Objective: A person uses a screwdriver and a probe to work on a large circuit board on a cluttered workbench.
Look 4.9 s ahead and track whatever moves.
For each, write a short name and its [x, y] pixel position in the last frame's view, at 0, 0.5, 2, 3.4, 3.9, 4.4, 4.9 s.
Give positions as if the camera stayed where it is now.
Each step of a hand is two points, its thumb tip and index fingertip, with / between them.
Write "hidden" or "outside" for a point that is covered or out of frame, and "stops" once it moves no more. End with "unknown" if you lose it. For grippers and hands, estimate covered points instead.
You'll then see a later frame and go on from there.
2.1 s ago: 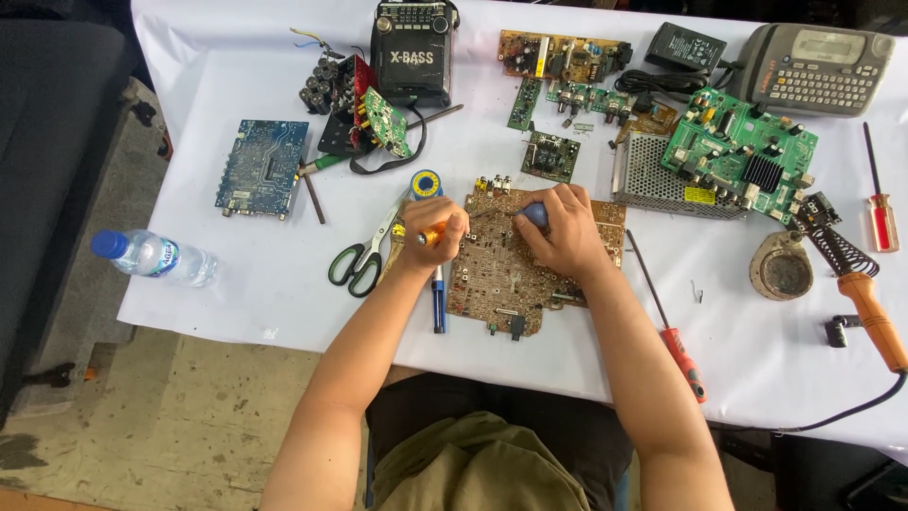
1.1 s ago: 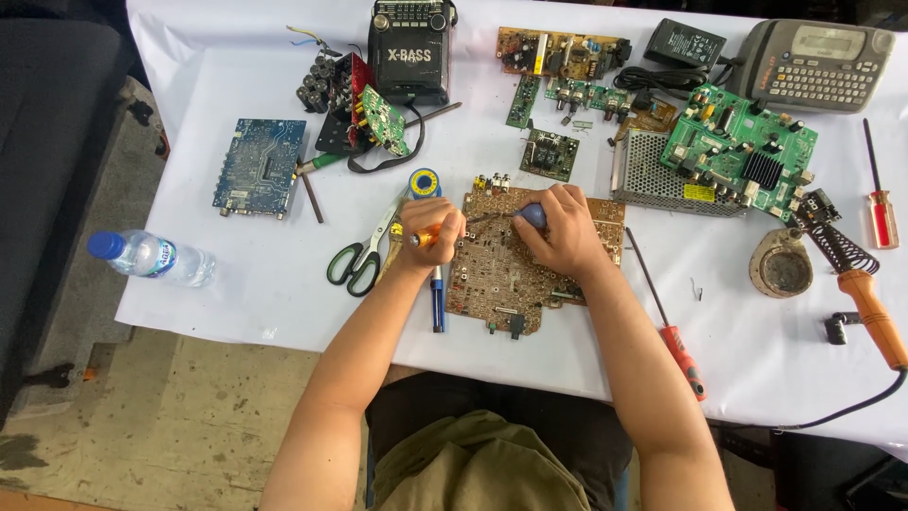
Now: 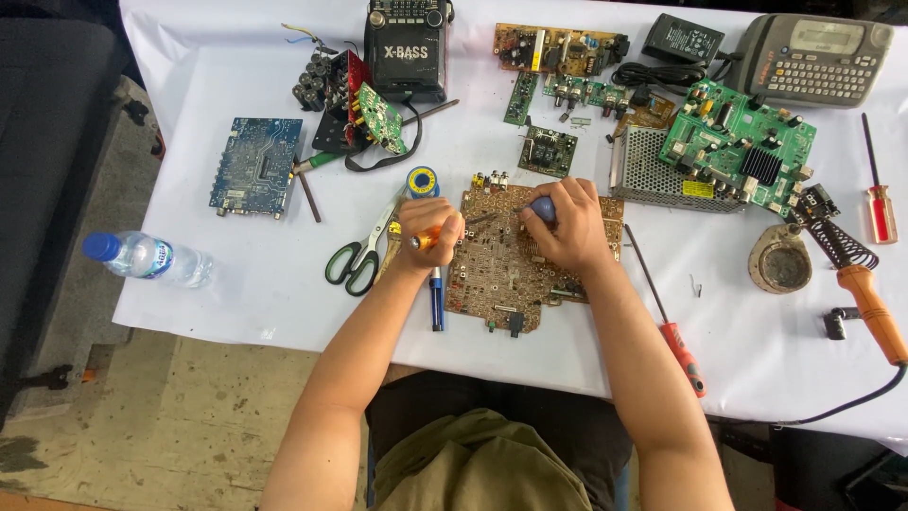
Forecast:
orange-handled screwdriver: [431, 236] [445, 239] [478, 242] [486, 249] [485, 252] [479, 246] [473, 242]
blue-handled probe: [542, 209] [545, 207] [580, 202] [594, 203] [589, 206] [582, 203] [580, 202]
left hand: [458, 217]/[453, 240] [472, 221]/[469, 244] [506, 247]/[507, 243] [512, 262]/[512, 251] [513, 263]/[510, 254] [506, 254]/[505, 248] [500, 249]/[499, 244]
right hand: [523, 212]/[533, 202] [524, 206]/[535, 200] [556, 184]/[574, 196] [578, 182]/[587, 199] [573, 190]/[582, 202] [561, 185]/[573, 198] [561, 183]/[573, 195]

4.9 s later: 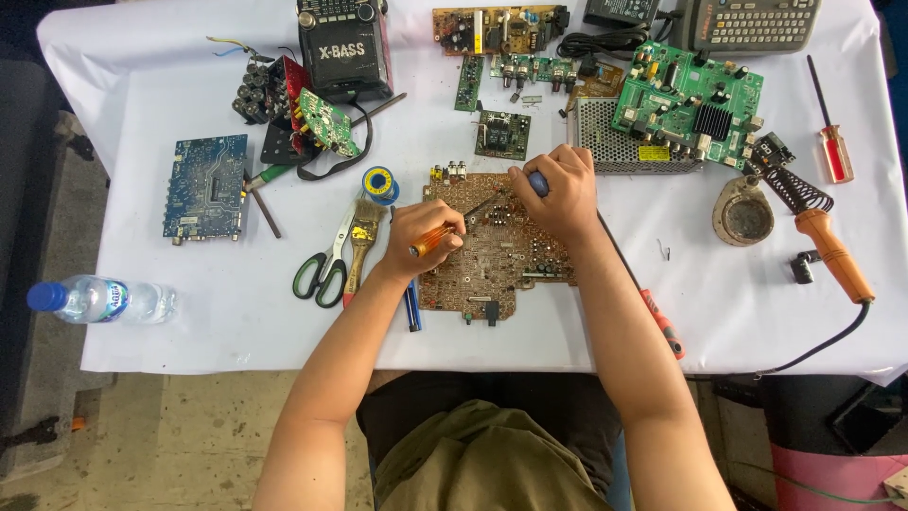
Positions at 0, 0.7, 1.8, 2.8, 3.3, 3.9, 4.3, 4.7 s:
orange-handled screwdriver: [434, 238] [431, 240] [424, 243] [427, 242] [438, 244] [440, 248] [448, 251] [425, 247]
left hand: [461, 242]/[463, 237] [458, 245]/[457, 241] [450, 247]/[450, 244] [451, 247]/[453, 243] [462, 251]/[468, 241] [462, 255]/[470, 245] [476, 265]/[475, 251] [446, 251]/[460, 251]

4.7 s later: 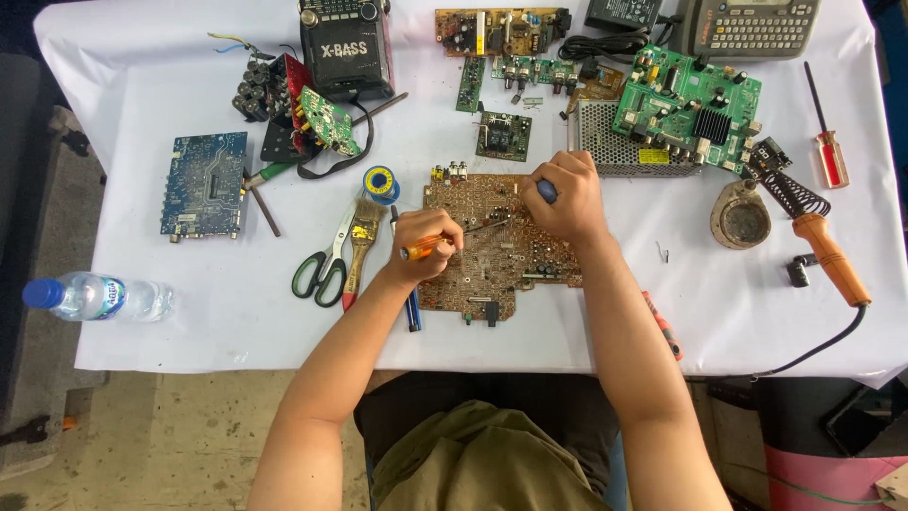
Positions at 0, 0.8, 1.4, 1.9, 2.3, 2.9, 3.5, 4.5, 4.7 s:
orange-handled screwdriver: [427, 247] [425, 246] [445, 251] [448, 252] stops
blue-handled probe: [546, 190] [531, 203] [543, 195] [548, 195] [546, 196] [549, 192] [548, 193] [554, 192] [556, 194]
left hand: [448, 251]/[461, 251] [441, 250]/[457, 255] [467, 261]/[474, 255] [469, 263]/[481, 256] [469, 264]/[479, 257] [477, 256]/[482, 249] [475, 257]/[479, 257] [489, 251]/[490, 254] [488, 250]/[489, 254]
right hand: [524, 179]/[534, 190] [505, 196]/[518, 205] [522, 189]/[533, 196] [529, 194]/[538, 198] [528, 194]/[536, 200] [531, 185]/[539, 192] [532, 189]/[542, 196] [543, 190]/[553, 199] [542, 192]/[556, 202]

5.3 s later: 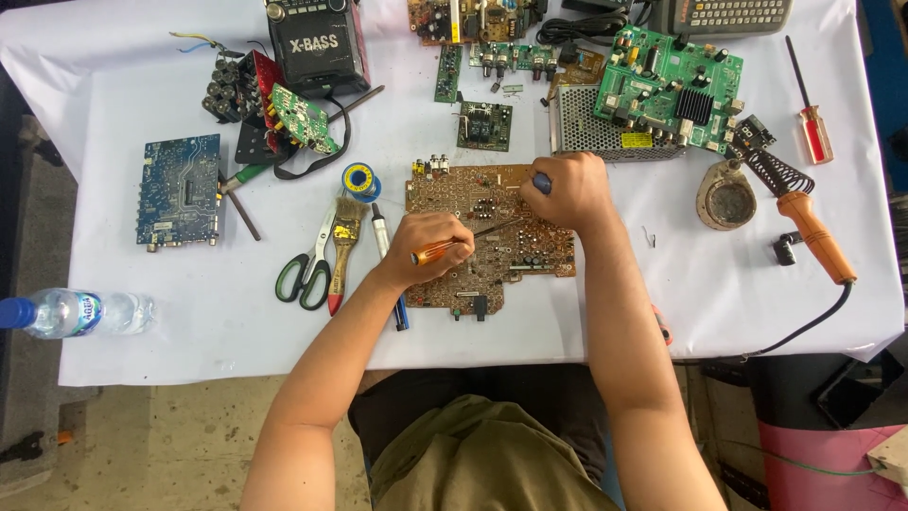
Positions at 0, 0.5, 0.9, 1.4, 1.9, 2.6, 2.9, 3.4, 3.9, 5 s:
orange-handled screwdriver: [440, 250] [428, 250] [418, 240] [417, 240] [410, 240] [397, 243] [394, 241] [387, 236] [385, 231] [381, 229]
blue-handled probe: [542, 183] [528, 192] [517, 197] [519, 198] [520, 197] [513, 199] [503, 211] [488, 221] stops
left hand: [472, 253]/[474, 252] [459, 250]/[460, 255] [424, 257]/[449, 253] [425, 259]/[450, 250] [419, 261]/[444, 247] [390, 250]/[430, 251] [381, 243]/[423, 258] [377, 237]/[418, 252] [367, 227]/[417, 248] [365, 224]/[414, 246]
right hand: [530, 180]/[541, 191] [508, 190]/[522, 199] [501, 196]/[512, 204] [500, 197]/[515, 207] [497, 196]/[511, 204] [489, 192]/[504, 205] [475, 212]/[488, 223] [465, 224]/[480, 230] stops

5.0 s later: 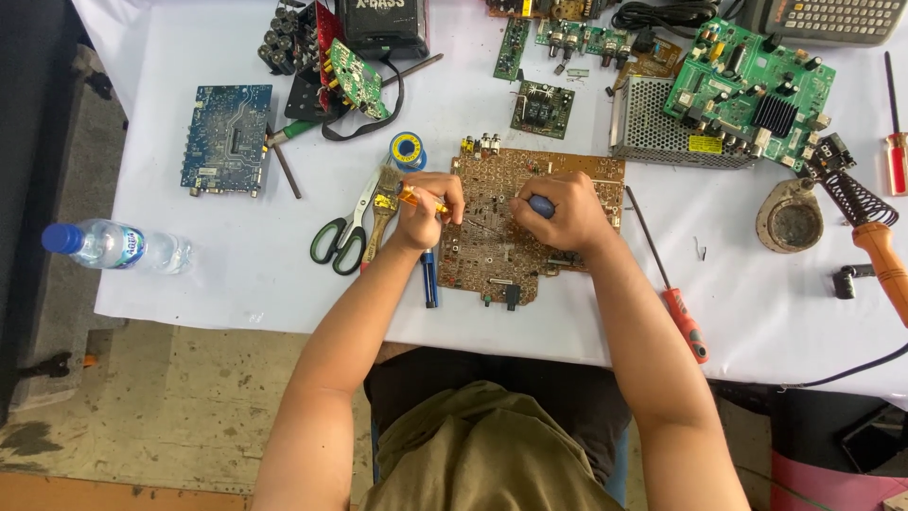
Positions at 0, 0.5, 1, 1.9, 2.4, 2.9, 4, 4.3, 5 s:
orange-handled screwdriver: [427, 203] [426, 203] [427, 203] [422, 201] [418, 199] [419, 199] [421, 199] [415, 197] [403, 184]
blue-handled probe: [541, 206] [538, 208] [537, 210] [539, 205] [538, 206] [536, 207] [535, 209] [532, 213] [523, 217]
left hand: [413, 195]/[456, 224] [413, 197]/[457, 225] [412, 198]/[456, 226] [408, 195]/[454, 220] [409, 190]/[453, 215] [409, 189]/[454, 215] [408, 188]/[450, 218] [399, 184]/[443, 217] [384, 166]/[431, 212]
right hand: [513, 203]/[526, 214] [511, 203]/[524, 215] [508, 205]/[523, 216] [510, 201]/[522, 210] [509, 198]/[523, 208] [506, 198]/[520, 209] [507, 203]/[519, 215] [502, 206]/[514, 217] [494, 215]/[505, 220]

